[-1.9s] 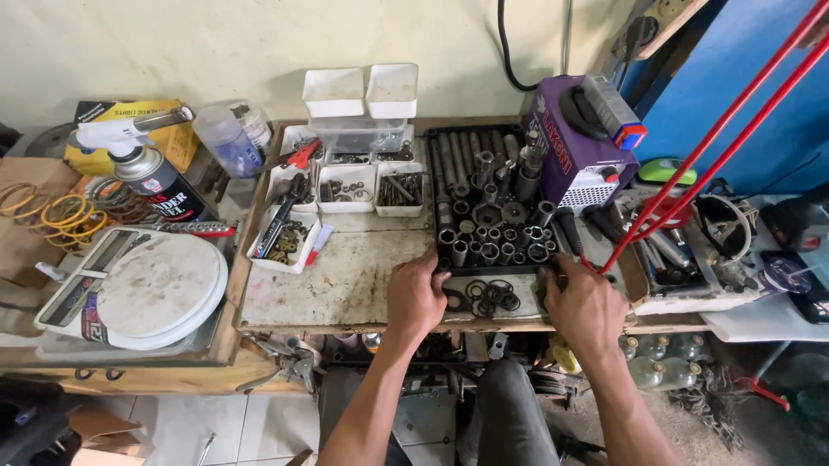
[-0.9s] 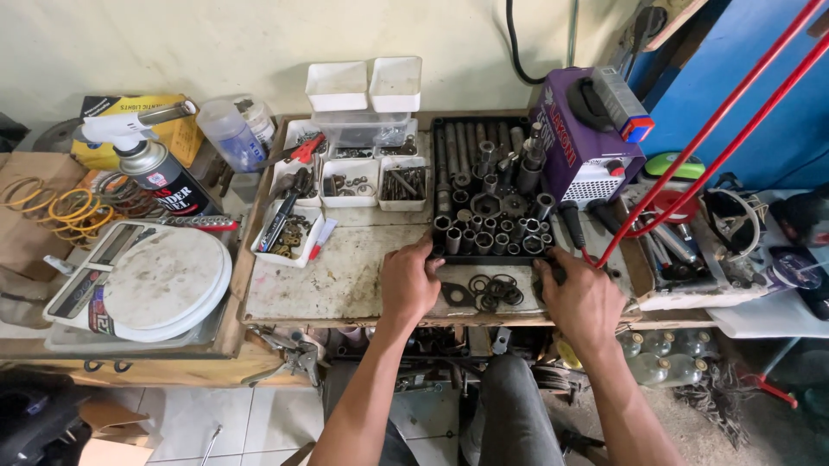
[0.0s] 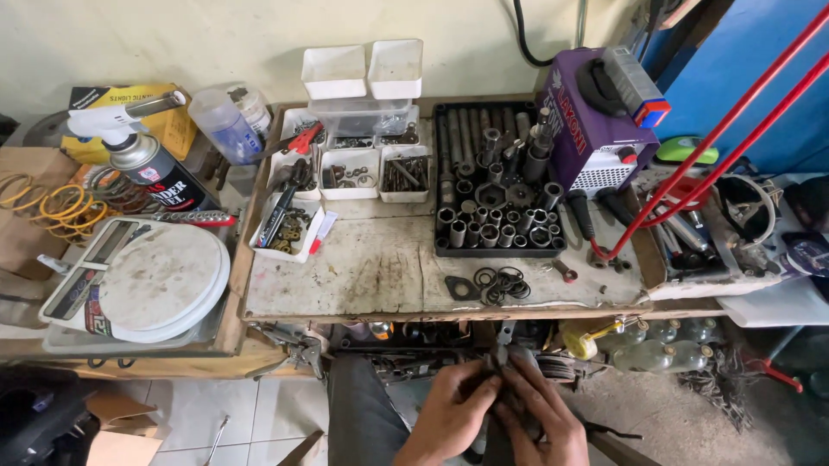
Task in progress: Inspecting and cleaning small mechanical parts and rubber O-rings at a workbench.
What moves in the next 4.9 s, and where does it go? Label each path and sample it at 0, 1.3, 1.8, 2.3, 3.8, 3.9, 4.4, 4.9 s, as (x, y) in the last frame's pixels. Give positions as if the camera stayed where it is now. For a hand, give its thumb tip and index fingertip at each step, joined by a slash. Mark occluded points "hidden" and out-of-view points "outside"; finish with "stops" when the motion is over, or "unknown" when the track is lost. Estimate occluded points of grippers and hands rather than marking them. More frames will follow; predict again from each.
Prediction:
small oval metal flange: (461, 287) (467, 363) (484, 390) (486, 379) (489, 389) (497, 387) stops
dark dirty rag: (503, 395) (507, 395) (505, 392) (499, 411) (501, 433) (510, 437) (506, 430) (504, 420)
left hand: (497, 387)/(506, 394) (487, 383)/(475, 342) (491, 407)/(493, 357) (482, 392)/(488, 359) (483, 399)/(493, 372) (499, 403)/(500, 370) (490, 406)/(497, 394) (486, 410)/(496, 393)
right hand: (504, 415)/(504, 374) (538, 393)/(542, 367) (520, 403)/(515, 383) (516, 406)/(515, 384) (508, 420)/(501, 403) (515, 411)/(511, 402) (514, 414)/(515, 395) (515, 413)/(520, 389)

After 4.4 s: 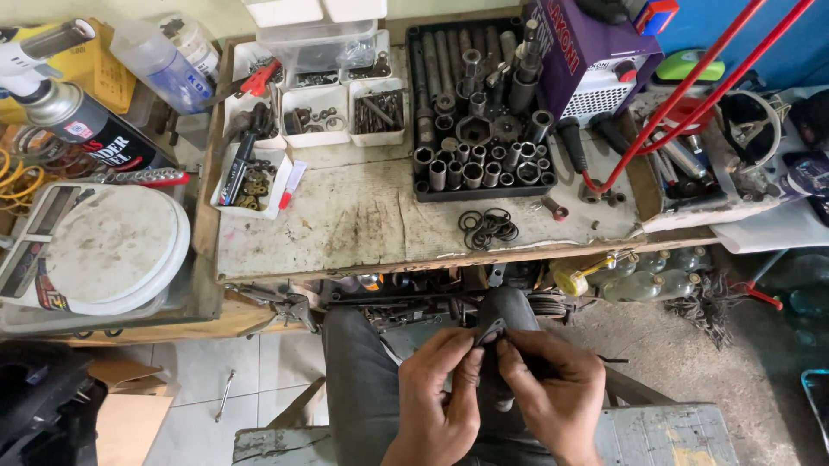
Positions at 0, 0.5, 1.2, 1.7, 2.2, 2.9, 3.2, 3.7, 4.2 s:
small oval metal flange: (490, 334) (488, 336) (486, 330) (480, 309) (484, 316) (485, 330) (491, 328) (466, 310) (469, 312)
dark dirty rag: (499, 373) (496, 364) (496, 356) (492, 353) (497, 355) (511, 343) (509, 328) (489, 341) (488, 327)
left hand: (481, 353)/(488, 341) (477, 358)/(487, 340) (478, 344)/(486, 326) (467, 320)/(479, 310) (488, 331)/(485, 330) (490, 359)/(500, 339) (494, 345)/(494, 349) (471, 334)/(476, 319) (453, 323)/(458, 310)
right hand: (507, 356)/(507, 338) (508, 357)/(513, 333) (508, 351)/(519, 341) (507, 334)/(504, 320) (504, 330)/(497, 309) (500, 332)/(502, 311) (524, 305)/(513, 291) (493, 329)/(487, 304) (494, 337)/(498, 297)

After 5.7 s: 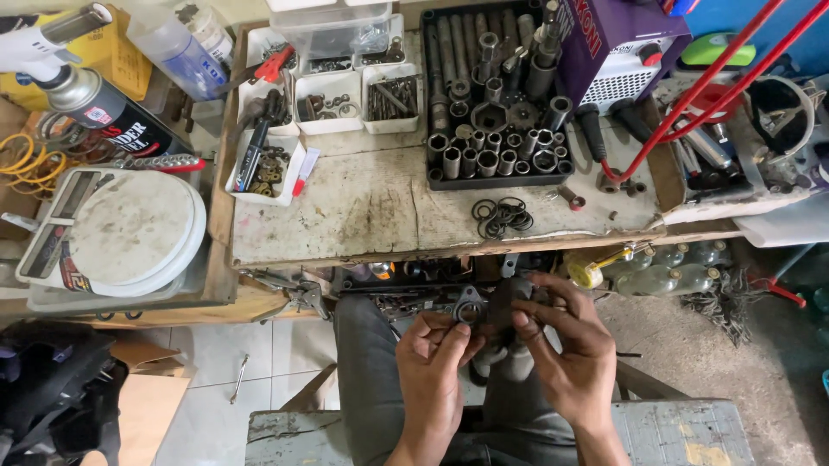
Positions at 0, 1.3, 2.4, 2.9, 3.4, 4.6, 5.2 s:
small oval metal flange: (469, 308) (478, 319) (486, 331) (494, 328) (494, 325) (488, 324) (487, 324)
dark dirty rag: (505, 315) (502, 340) (499, 356) (500, 354) (500, 354) (495, 348) (508, 357)
left hand: (464, 331)/(459, 327) (486, 335)/(489, 316) (482, 346)/(489, 334) (488, 349)/(495, 323) (489, 344)/(498, 322) (467, 362)/(489, 315) (482, 339)/(490, 322)
right hand: (514, 324)/(513, 305) (500, 338)/(502, 318) (503, 353)/(509, 316) (502, 347)/(512, 333) (506, 340)/(510, 326) (499, 344)/(504, 333) (496, 347)/(507, 336)

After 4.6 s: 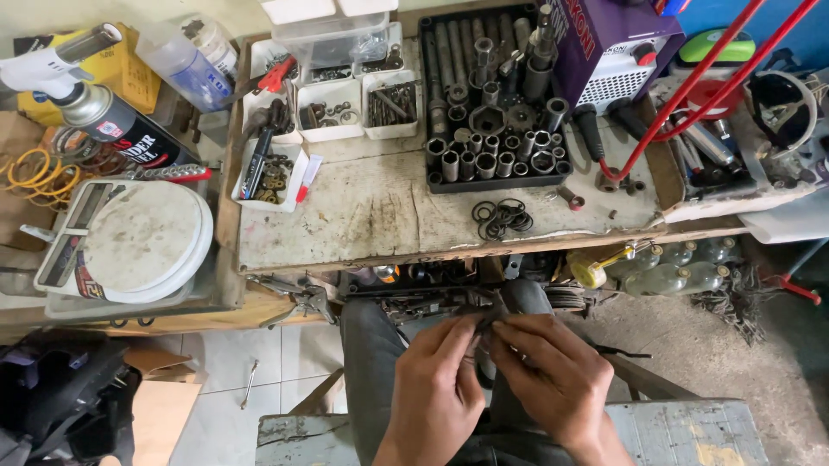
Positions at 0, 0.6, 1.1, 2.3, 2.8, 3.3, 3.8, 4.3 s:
small oval metal flange: (483, 324) (481, 323) (488, 312) stops
dark dirty rag: (491, 347) (505, 356) (506, 335) (497, 355) (500, 348) stops
left hand: (463, 362)/(484, 314) (475, 338)/(483, 321) (495, 328)/(495, 317) (482, 338)/(488, 316) (487, 337)/(496, 318) (491, 330)/(491, 315) (492, 326)/(497, 309) (483, 338)/(491, 312)
right hand: (494, 343)/(499, 332) (493, 347)/(503, 335) (504, 329)/(510, 297) (506, 336)/(504, 324) (506, 343)/(510, 328) (511, 333)/(515, 327) stops

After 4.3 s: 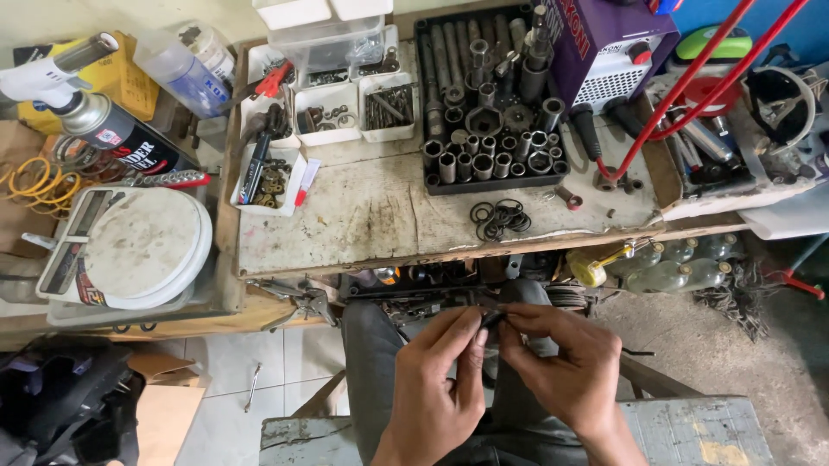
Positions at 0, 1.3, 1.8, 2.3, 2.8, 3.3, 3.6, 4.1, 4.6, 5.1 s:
small oval metal flange: (490, 318) (473, 324) (481, 324) (489, 324) (479, 328) (471, 314) (467, 315) (478, 321) stops
dark dirty rag: (500, 349) (501, 348) (498, 354) (497, 354) (496, 359) (501, 345) (499, 346) (518, 332) (515, 337) (513, 359)
left hand: (479, 341)/(487, 314) (481, 334)/(485, 317) (482, 341)/(482, 323) (479, 346)/(486, 323) (485, 342)/(492, 329) (469, 327)/(469, 314) (476, 339)/(467, 321) (481, 342)/(478, 319) (479, 333)/(472, 314) (477, 333)/(477, 307)
right hand: (504, 336)/(514, 324) (498, 346)/(515, 345) (505, 345)/(512, 334) (504, 346)/(512, 327) (504, 339)/(505, 317) (499, 320)/(499, 301) (494, 328)/(489, 304) (499, 331)/(500, 302) (502, 325)/(501, 306) (504, 325)/(501, 304)

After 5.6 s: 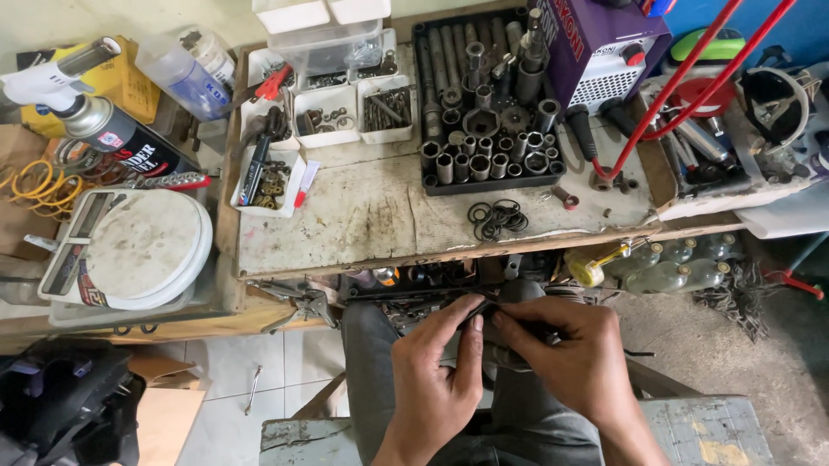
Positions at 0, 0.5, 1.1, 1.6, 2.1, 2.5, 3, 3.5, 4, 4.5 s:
small oval metal flange: (478, 311) (479, 311) (483, 314) (482, 314) (479, 314) (482, 310) (485, 316) (482, 312) (493, 318) (494, 320)
dark dirty rag: (513, 344) (518, 333) (522, 339) (521, 339) (520, 347) (531, 334) (533, 340) (550, 341) (529, 354) (539, 354)
left hand: (478, 327)/(478, 299) (476, 330)/(477, 300) (480, 334)/(482, 305) (480, 336)/(480, 308) (482, 337)/(476, 306) (486, 328)/(489, 308) (490, 339)/(485, 333) (475, 324)/(477, 320) (488, 339)/(486, 325) (497, 341)/(494, 334)
right hand: (502, 328)/(504, 313) (503, 325)/(505, 301) (502, 331)/(506, 308) (501, 334)/(503, 311) (500, 327)/(501, 306) (505, 321)/(515, 297) (509, 325)/(529, 312) (532, 339)/(578, 313) (511, 344)/(517, 327) (513, 332)/(518, 325)

